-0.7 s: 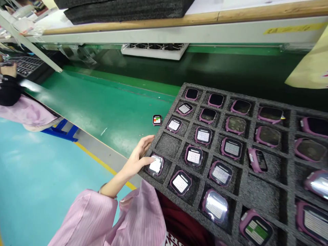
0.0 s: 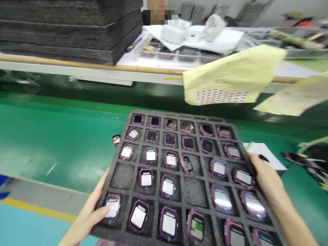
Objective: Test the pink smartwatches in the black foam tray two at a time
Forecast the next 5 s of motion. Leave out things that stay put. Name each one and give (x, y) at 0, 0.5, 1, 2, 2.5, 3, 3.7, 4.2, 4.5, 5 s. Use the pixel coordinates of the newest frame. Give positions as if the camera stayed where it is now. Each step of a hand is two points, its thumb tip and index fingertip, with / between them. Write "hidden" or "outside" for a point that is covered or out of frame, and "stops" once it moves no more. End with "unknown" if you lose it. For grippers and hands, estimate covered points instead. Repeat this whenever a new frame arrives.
black foam tray: (180, 176) (187, 179) stops
pink smartwatch: (152, 136) (152, 136) (162, 138) (172, 145) (169, 148) (168, 149) (168, 145) (167, 145) (174, 145) (174, 149)
pink smartwatch: (207, 146) (211, 150) (228, 145) (202, 155) (201, 156) (198, 157) (203, 152) (203, 153) (197, 150) (195, 156)
left hand: (108, 200)/(109, 170) (143, 144)/(144, 139) (172, 140)/(164, 141) (177, 152)/(181, 135) (175, 154)/(181, 142) (174, 154)/(180, 144) (173, 151)/(178, 141) (174, 152)/(178, 140) (176, 151)/(179, 136) (177, 151)/(181, 140)
right hand: (250, 153)/(235, 152) (221, 151)/(214, 146) (231, 141)/(219, 139) (212, 153)/(193, 138) (211, 157)/(193, 141) (205, 157)/(188, 143) (209, 152)/(194, 139) (212, 154)/(194, 139) (204, 151)/(190, 138) (196, 158)/(186, 142)

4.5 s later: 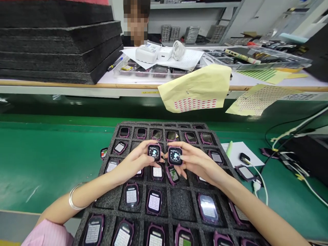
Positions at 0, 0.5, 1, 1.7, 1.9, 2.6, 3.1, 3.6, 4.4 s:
pink smartwatch: (154, 152) (154, 156) (155, 158) (154, 155) (149, 152) (145, 156) (146, 157) (147, 162) (147, 160)
pink smartwatch: (175, 156) (174, 161) (174, 162) (188, 156) (195, 153) hidden hidden hidden (197, 152)
pink smartwatch: (174, 153) (174, 153) (174, 153) (174, 153) (174, 153) (170, 148) (169, 159) (171, 161) (172, 164)
left hand: (155, 159)/(159, 144) (157, 158)/(161, 148) (159, 158)/(161, 149) (160, 161)/(157, 145) (159, 162)/(155, 142) (153, 160)/(154, 143) (153, 161)/(155, 146) (152, 166)/(158, 155) (153, 164)/(158, 154)
right hand: (179, 156)/(168, 145) (173, 163)/(166, 149) (174, 161)/(166, 151) (186, 164)/(180, 144) (193, 158)/(190, 144) (167, 148)/(163, 145) (173, 157)/(163, 147) (175, 158)/(163, 148) (176, 162)/(163, 152)

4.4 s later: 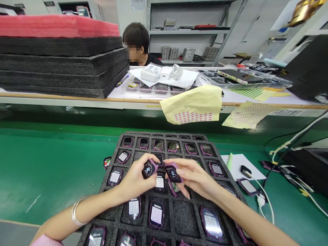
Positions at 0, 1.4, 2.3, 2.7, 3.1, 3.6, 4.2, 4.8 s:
pink smartwatch: (149, 169) (156, 168) (150, 169) stops
left hand: (154, 174)/(159, 163) (159, 174)/(160, 157) (155, 174)/(159, 163) (157, 176)/(161, 164) (156, 175)/(161, 162) (154, 173)/(160, 159) (154, 173)/(160, 161) (157, 174)/(160, 156)

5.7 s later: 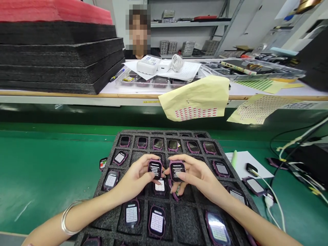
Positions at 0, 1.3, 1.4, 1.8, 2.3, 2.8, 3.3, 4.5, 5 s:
pink smartwatch: (155, 169) (153, 169) (152, 168) (151, 167) (150, 166) (148, 164) (145, 165) stops
pink smartwatch: (177, 171) (178, 169) (177, 169) (177, 170) (176, 172) (175, 171) (178, 163) hidden hidden
pink smartwatch: (159, 161) (159, 161) (159, 161) (159, 161) (159, 161) (159, 161) (159, 161) (165, 166) (166, 169)
left hand: (156, 174)/(160, 160) (159, 171)/(159, 159) (158, 169)/(158, 158) (157, 166)/(157, 156) (155, 166)/(156, 154) (156, 168)/(154, 152) (155, 170)/(153, 152) (153, 172)/(154, 154) (152, 172)/(154, 155)
right hand: (175, 171)/(169, 159) (172, 168)/(172, 160) (175, 165)/(171, 158) (175, 170)/(171, 158) (173, 184)/(166, 157) (174, 183)/(166, 158) (165, 165)/(161, 158) (170, 167)/(158, 153) (171, 169)/(157, 156)

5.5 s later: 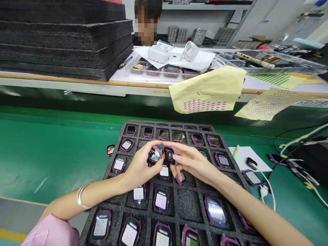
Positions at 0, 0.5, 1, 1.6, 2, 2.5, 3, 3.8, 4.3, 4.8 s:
pink smartwatch: (154, 155) (154, 158) (153, 159) (152, 156) (152, 159) (156, 154) (156, 152) (157, 153) (151, 150) (143, 148)
pink smartwatch: (171, 155) (174, 158) (175, 160) (176, 159) (177, 163) (176, 155) (177, 153) (178, 158) (163, 149) (162, 151)
left hand: (160, 159)/(163, 143) (159, 162)/(164, 149) (159, 162)/(164, 149) (158, 160)/(163, 147) (158, 161)/(163, 148) (157, 156)/(162, 141) (154, 158)/(163, 140) (162, 153)/(163, 143) (157, 156)/(156, 137) (145, 143)/(140, 137)
right hand: (172, 157)/(161, 144) (174, 159)/(162, 145) (176, 164)/(164, 146) (176, 163)/(164, 145) (179, 165)/(166, 147) (175, 155)/(167, 142) (177, 158)/(170, 144) (182, 146)/(170, 147) (161, 157)/(159, 141) (145, 132)/(145, 130)

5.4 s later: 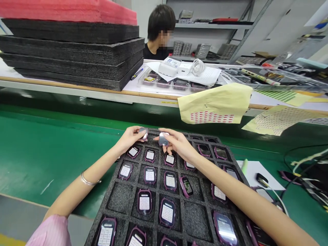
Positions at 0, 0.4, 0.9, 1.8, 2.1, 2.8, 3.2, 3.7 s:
pink smartwatch: (143, 134) (146, 138) (148, 141) (147, 141) (147, 141) (146, 140) (150, 139) (151, 140)
left hand: (148, 131)/(147, 131) (154, 136)/(154, 133) (154, 143)/(154, 133) (152, 143)/(154, 135) (151, 144)/(154, 137) (151, 143)/(152, 134) (153, 141)/(153, 131) (150, 142)/(154, 132)
right hand: (162, 135)/(158, 130) (167, 141)/(159, 128) (170, 142)/(160, 132) (167, 144)/(158, 134) (167, 144)/(158, 134) (167, 146)/(158, 136) (168, 141)/(161, 132) (169, 144)/(162, 128)

